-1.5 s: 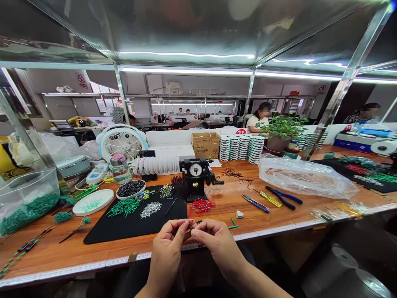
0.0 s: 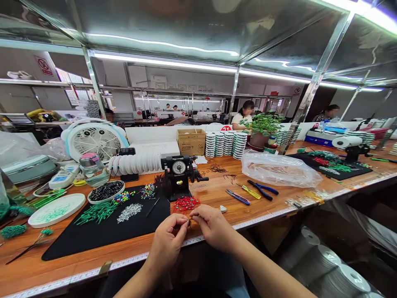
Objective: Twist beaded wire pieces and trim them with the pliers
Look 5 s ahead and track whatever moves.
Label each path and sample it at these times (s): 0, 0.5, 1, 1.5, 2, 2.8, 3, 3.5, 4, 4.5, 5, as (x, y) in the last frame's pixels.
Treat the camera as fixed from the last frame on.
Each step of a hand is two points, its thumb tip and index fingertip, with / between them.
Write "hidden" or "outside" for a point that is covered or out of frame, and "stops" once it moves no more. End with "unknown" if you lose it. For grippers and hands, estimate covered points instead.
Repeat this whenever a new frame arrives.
thin black wire piece with green beads: (190, 219) (190, 221) (189, 225) (190, 224) (189, 225) (189, 225) (190, 227) (191, 228) (194, 232) (196, 243) (196, 254)
left hand: (188, 223)/(190, 227) (189, 224)/(192, 228) (189, 224)/(191, 231) (189, 225)/(190, 233) (188, 225)/(189, 232) (188, 225)/(189, 233) (188, 228)/(190, 235) (187, 231)/(196, 236) (193, 233)/(195, 244) (197, 243)/(199, 258) (210, 257)/(208, 264)
right hand: (196, 216)/(190, 220) (197, 221)/(190, 225) (193, 231)/(190, 229) (195, 227)/(194, 229) (196, 224)/(195, 230) (196, 227)/(189, 225) (197, 228)/(192, 232) (197, 228)/(195, 234) (199, 230)/(198, 233) (201, 238)/(197, 246) (193, 232)/(192, 235)

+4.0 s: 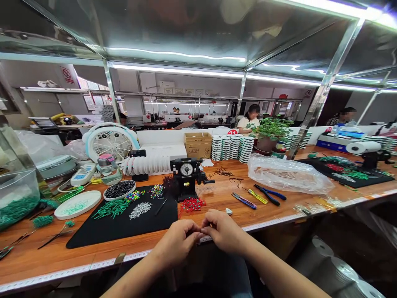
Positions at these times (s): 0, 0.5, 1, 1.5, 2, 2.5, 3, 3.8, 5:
thin black wire piece with green beads: (201, 231) (203, 241) (202, 252) (202, 258) (201, 238) (193, 232) (174, 228) (167, 224) (169, 223)
left hand: (200, 232)/(202, 242) (204, 241)/(205, 256) (216, 255)/(214, 263) (213, 252)/(216, 262) (197, 239)/(197, 249) (182, 237)/(180, 244) (175, 229)/(171, 238) (166, 222)/(163, 229) (167, 224)/(163, 230)
right hand: (206, 229)/(205, 232) (207, 237)/(203, 244) (200, 231)/(198, 235) (197, 231)/(191, 226) (207, 259)/(197, 264) (189, 287)/(177, 289) (177, 238)/(176, 241) (172, 231)/(170, 237) (174, 228)/(172, 231)

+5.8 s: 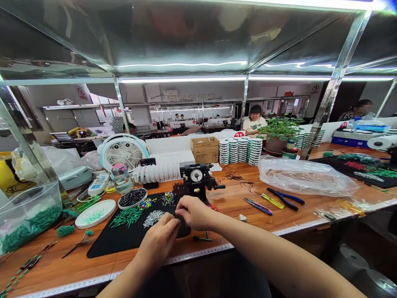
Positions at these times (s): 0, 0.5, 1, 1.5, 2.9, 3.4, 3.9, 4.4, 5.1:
thin black wire piece with green beads: (183, 223) (177, 224) (179, 224) (179, 220) (174, 232) (179, 228) (175, 230) (179, 229) (174, 231)
left hand: (178, 226)/(183, 228) (177, 221)/(179, 227) (180, 228)/(183, 233) (178, 222)/(178, 229) (175, 225)/(174, 234) (176, 236)/(183, 235) (174, 230)/(174, 237) (173, 238)/(183, 234) (174, 233)/(175, 239)
right hand: (179, 212)/(179, 215) (177, 225)/(184, 229) (183, 220)/(179, 223) (182, 213)/(183, 214) (178, 235)/(175, 240) (178, 216)/(176, 221) (179, 235)/(175, 241) (176, 216)/(174, 221) (179, 237)/(175, 241)

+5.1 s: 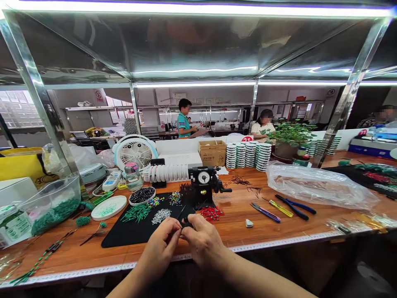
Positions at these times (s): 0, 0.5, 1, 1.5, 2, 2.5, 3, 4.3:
thin black wire piece with green beads: (182, 228) (190, 226) (183, 231) (186, 232) (194, 225) (197, 222) (198, 229) (198, 229)
left hand: (182, 230)/(183, 235) (179, 233)/(191, 230) (182, 225)/(182, 234) (184, 230)/(184, 238) (192, 226)/(196, 228) (197, 222)/(199, 226) (197, 224)/(198, 230) (195, 227)/(194, 230)
right hand: (187, 234)/(183, 238) (185, 218)/(183, 223) (180, 240)/(182, 242) (193, 241)/(188, 242) (198, 221)/(195, 229) (198, 215)/(198, 223) (202, 215)/(203, 219) (204, 213)/(204, 215)

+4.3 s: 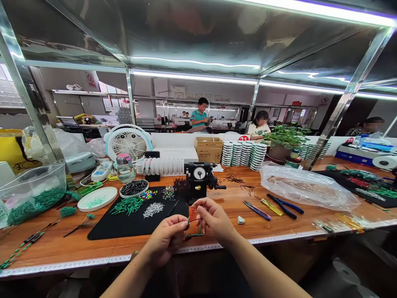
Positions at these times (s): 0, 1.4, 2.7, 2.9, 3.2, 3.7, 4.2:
left hand: (188, 222)/(187, 225) (188, 220)/(187, 224) (190, 222)/(189, 227) (191, 223)/(189, 227) (192, 224)/(190, 229) (197, 226)/(193, 233) (195, 226)/(195, 232)
right hand: (198, 209)/(197, 211) (191, 227)/(195, 229) (195, 229)/(198, 228) (195, 229)/(197, 228) (193, 228)/(197, 229) (194, 226)/(197, 224) (192, 221)/(195, 223)

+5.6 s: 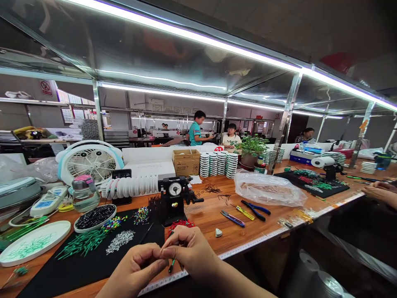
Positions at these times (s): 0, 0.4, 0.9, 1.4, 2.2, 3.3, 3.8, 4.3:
thin black wire piece with green beads: (169, 256) (154, 267) (149, 272) (150, 275) outside (148, 294) outside outside
left hand: (168, 261)/(166, 272) (157, 274)/(152, 290) (151, 272)/(143, 284) (153, 277)/(146, 289) outside outside outside outside
right hand: (160, 254)/(161, 256) (151, 269)/(155, 271) (147, 268)/(155, 272) (147, 272)/(160, 271) outside outside outside outside

